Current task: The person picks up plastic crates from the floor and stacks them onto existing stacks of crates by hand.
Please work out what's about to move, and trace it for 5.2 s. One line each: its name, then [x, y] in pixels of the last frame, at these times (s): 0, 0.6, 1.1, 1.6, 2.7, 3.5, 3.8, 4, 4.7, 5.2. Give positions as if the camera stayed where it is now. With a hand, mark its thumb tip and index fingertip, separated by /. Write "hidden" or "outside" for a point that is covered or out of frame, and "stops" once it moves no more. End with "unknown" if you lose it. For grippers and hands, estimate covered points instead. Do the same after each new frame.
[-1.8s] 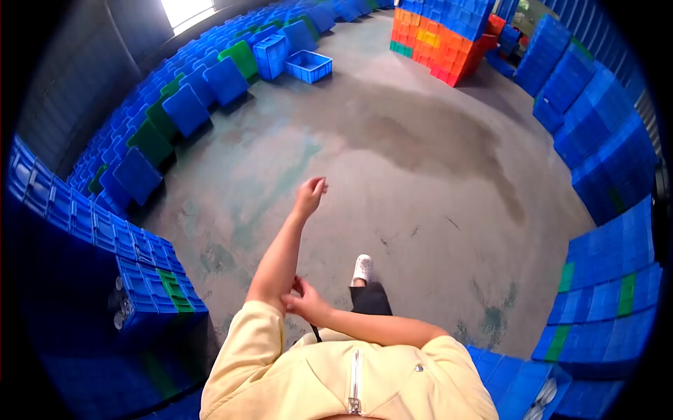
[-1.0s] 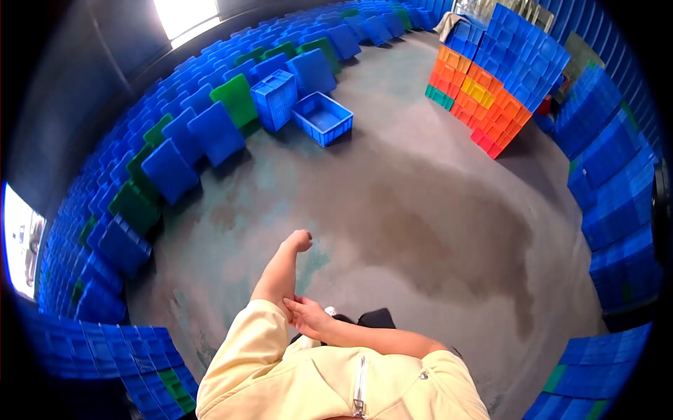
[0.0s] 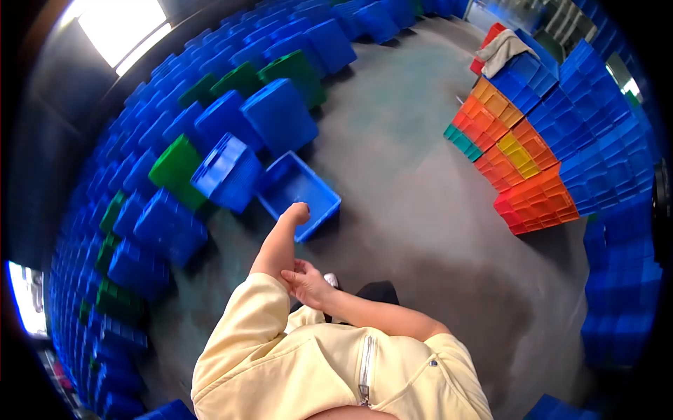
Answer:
blue plastic crate: [376, 22] [376, 22] [376, 22] [376, 22] [376, 22] [381, 19] [403, 33] [411, 38] [452, 29] [451, 26]
blue plastic crate: [400, 12] [400, 12] [400, 12] [400, 12] [400, 12] [399, 12] [409, 15] [408, 17] [419, 22] [416, 28]
left hand: [307, 216]/[308, 213] [347, 83]/[345, 84] [388, 30]/[387, 32] [397, 8]/[397, 10] [391, 1]/[387, 2] outside/[385, 0] [401, 12]/[405, 15] [420, 18]/[421, 21] [461, 14]/[461, 17] [459, 13]/[459, 15]
right hand: [286, 267]/[284, 264] [367, 54]/[364, 61] [395, 2]/[391, 7] outside outside outside outside outside [427, 3]/[423, 4] [432, 6]/[429, 7]

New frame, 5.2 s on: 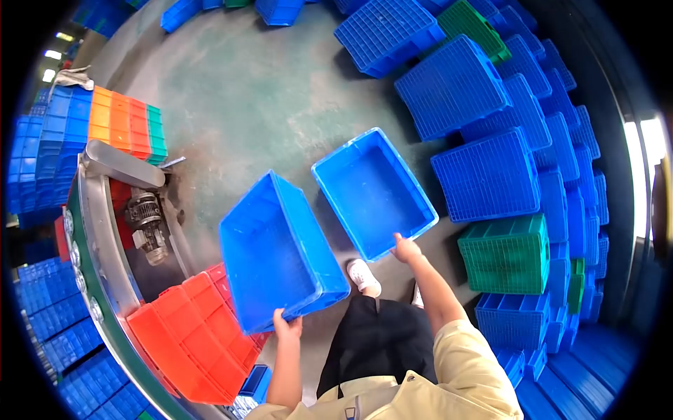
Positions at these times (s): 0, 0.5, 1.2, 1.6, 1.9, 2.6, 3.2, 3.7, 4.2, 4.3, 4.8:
blue plastic crate: [279, 252] [366, 213] [414, 214] [417, 216] [415, 218] [477, 271] stops
blue plastic crate: [374, 194] [440, 249] stops
blue plastic crate: [513, 320] [513, 320] [513, 320] [513, 320] [513, 320] [513, 320] [500, 341] [504, 359] [456, 258] [430, 243] [413, 223]
blue plastic crate: [509, 365] [509, 365] [509, 365] [509, 365] [509, 365] [509, 365] [485, 387] [477, 386] [490, 387] [495, 384] [549, 338]
left hand: [281, 308]/[283, 303] [389, 266]/[395, 263] [419, 269]/[417, 266] [421, 276]/[419, 270] [413, 283]/[411, 269] [518, 309]/[529, 298] [524, 355]/[538, 344] [526, 378]/[532, 367] [463, 331]/[463, 331] [443, 313]/[445, 309] [431, 296]/[434, 289]
right hand: [392, 250]/[396, 237] [436, 341]/[438, 335] [451, 374]/[452, 373] [458, 347]/[456, 345] [467, 349]/[466, 346] [493, 389]/[495, 390] [492, 395]/[487, 398] [487, 404]/[481, 406] [506, 407]/[498, 407] [511, 409]/[502, 408] [552, 396]/[546, 391]

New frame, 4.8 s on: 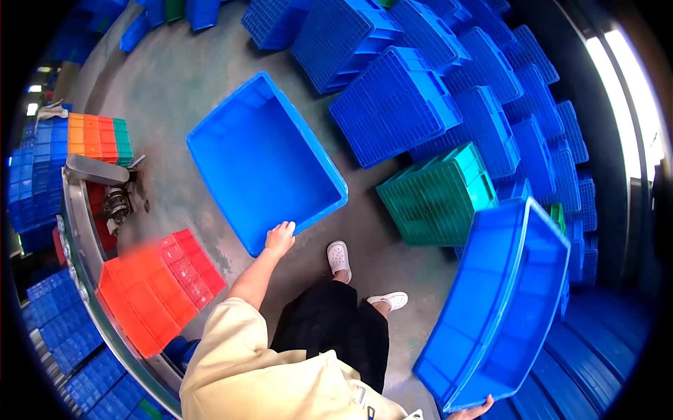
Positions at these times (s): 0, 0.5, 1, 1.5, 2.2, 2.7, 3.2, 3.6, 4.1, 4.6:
blue plastic crate: [266, 163] [329, 186] stops
blue plastic crate: [494, 304] [304, 196] [246, 160] [271, 161] stops
teal plastic crate: [440, 197] [440, 197] [440, 197] [440, 197] [444, 201] [413, 247] [337, 231] [210, 201] [196, 174] [265, 119]
blue plastic crate: [504, 331] [504, 331] [504, 331] [504, 331] [508, 336] [486, 349] [523, 343] [587, 323] [587, 207] [138, 220]
left hand: [292, 236]/[292, 227] [268, 263]/[248, 251] [197, 212]/[188, 202] [245, 200]/[216, 193] [472, 238]/[482, 220] [447, 259]/[437, 257] unknown
right hand: [493, 394]/[488, 384] [352, 289]/[358, 278] [267, 244]/[275, 239] [417, 316]/[418, 315] [511, 344]/[510, 348] [495, 362]/[490, 364] unknown

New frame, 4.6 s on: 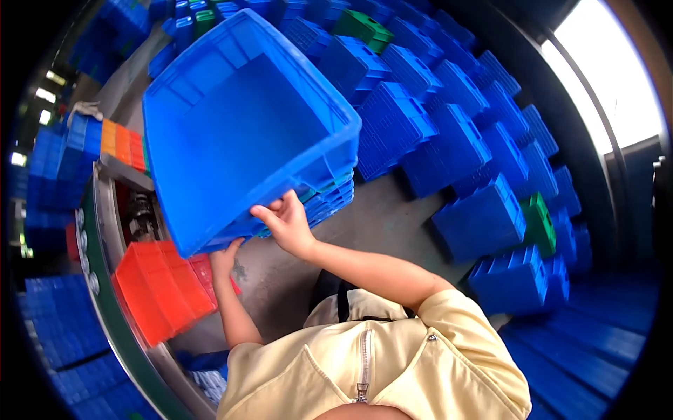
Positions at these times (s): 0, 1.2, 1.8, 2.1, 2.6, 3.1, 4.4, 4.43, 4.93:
blue plastic crate: [247, 131] [288, 172] stops
blue plastic crate: [394, 126] [401, 124] [357, 148] [383, 116] [378, 55] [198, 111] [194, 170] [194, 170] [229, 145]
blue plastic crate: [510, 280] [494, 193] [472, 212] [506, 201] [562, 183] [561, 86] [127, 58] [128, 56] [128, 16]
left hand: [242, 238]/[226, 227] [431, 128]/[424, 110] [383, 126]/[367, 124] [421, 92]/[409, 85] [353, 91]/[325, 73] [192, 215]/[167, 211] [167, 181]/[173, 180] [168, 180]/[173, 180] [179, 169]/[164, 167]
right hand: [256, 208]/[266, 187] [502, 200]/[510, 200] [493, 231]/[488, 234] [532, 217]/[526, 219] [585, 198]/[582, 198] [643, 166]/[638, 138] unknown

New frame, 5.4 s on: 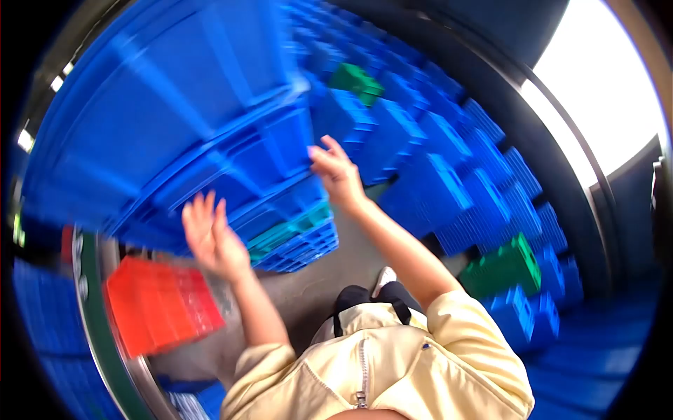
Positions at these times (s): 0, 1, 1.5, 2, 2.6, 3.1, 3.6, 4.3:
blue plastic crate: hidden [503, 314] [521, 292] [548, 252] hidden hidden outside hidden
left hand: [213, 221]/[192, 206] [459, 289]/[458, 287] unknown
right hand: [317, 168]/[313, 156] [518, 310]/[522, 316] unknown

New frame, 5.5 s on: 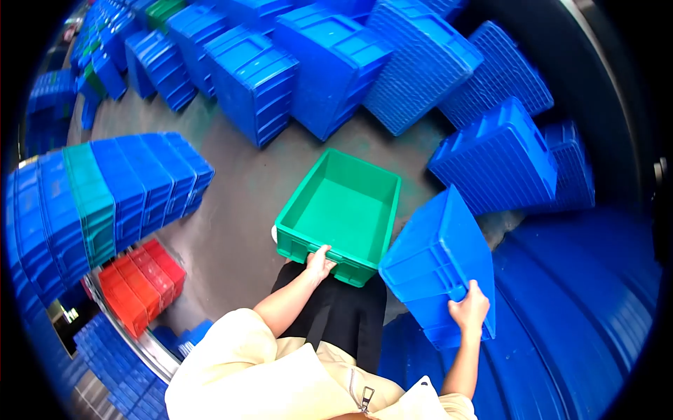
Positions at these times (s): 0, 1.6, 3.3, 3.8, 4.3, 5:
green plastic crate: [339, 215] [343, 281] hidden hidden hidden hidden
blue plastic crate: [440, 268] [356, 204] hidden hidden hidden hidden
left hand: [329, 246]/[328, 246] [290, 258]/[284, 240] unknown
right hand: [456, 298]/[466, 289] [368, 273]/[378, 259] unknown

